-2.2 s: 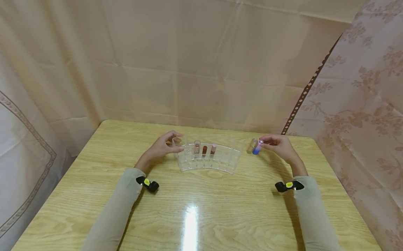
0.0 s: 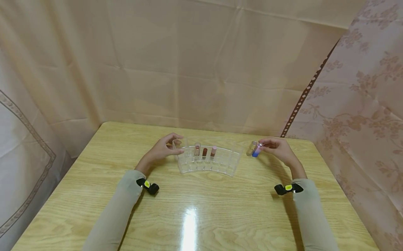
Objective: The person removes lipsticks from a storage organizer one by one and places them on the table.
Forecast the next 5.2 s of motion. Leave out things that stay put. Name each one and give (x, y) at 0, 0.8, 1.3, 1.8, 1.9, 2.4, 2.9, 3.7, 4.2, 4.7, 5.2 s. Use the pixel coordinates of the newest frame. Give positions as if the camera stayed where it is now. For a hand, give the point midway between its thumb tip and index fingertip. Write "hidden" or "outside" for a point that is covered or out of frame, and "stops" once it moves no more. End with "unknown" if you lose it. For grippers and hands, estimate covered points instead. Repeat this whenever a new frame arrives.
right hand: (260, 146) (260, 145) (261, 143) (259, 137) (258, 135) (244, 137) (233, 140) (222, 145) (218, 147) (214, 148) (214, 149)

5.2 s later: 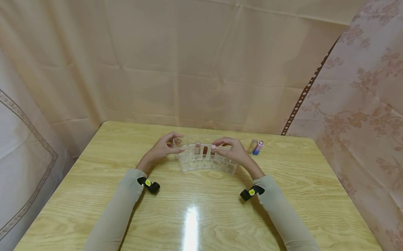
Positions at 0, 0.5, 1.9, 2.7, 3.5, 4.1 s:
reddish lipstick with pink cap: (213, 150) (213, 150) (218, 149) (232, 146) (257, 143) (269, 142)
right hand: (214, 147) (214, 147) (219, 145) (234, 141) (261, 138) (272, 138)

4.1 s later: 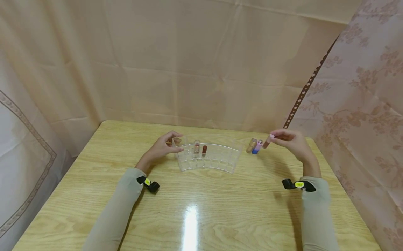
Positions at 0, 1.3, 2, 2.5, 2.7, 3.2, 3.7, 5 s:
reddish lipstick with pink cap: (268, 142) (268, 143) (266, 145) (265, 146) stops
right hand: (271, 138) (272, 139) (269, 141) (268, 143) stops

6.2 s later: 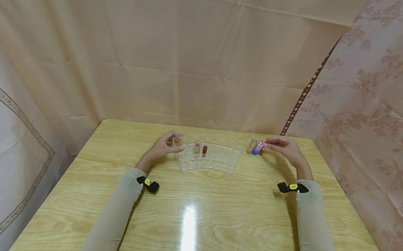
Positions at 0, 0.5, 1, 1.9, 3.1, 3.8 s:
right hand: (268, 143) (268, 138) (263, 131) (227, 137) (208, 146) (205, 148)

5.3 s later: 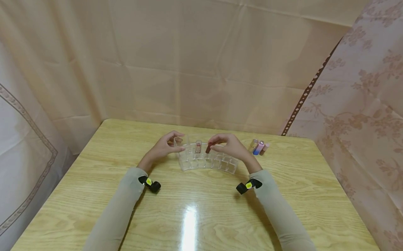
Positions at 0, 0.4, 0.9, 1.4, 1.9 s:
dark red lipstick: (208, 149) (212, 146) (222, 143) (230, 139) (235, 137)
right hand: (210, 145) (214, 143) (224, 138) (233, 135) (238, 133)

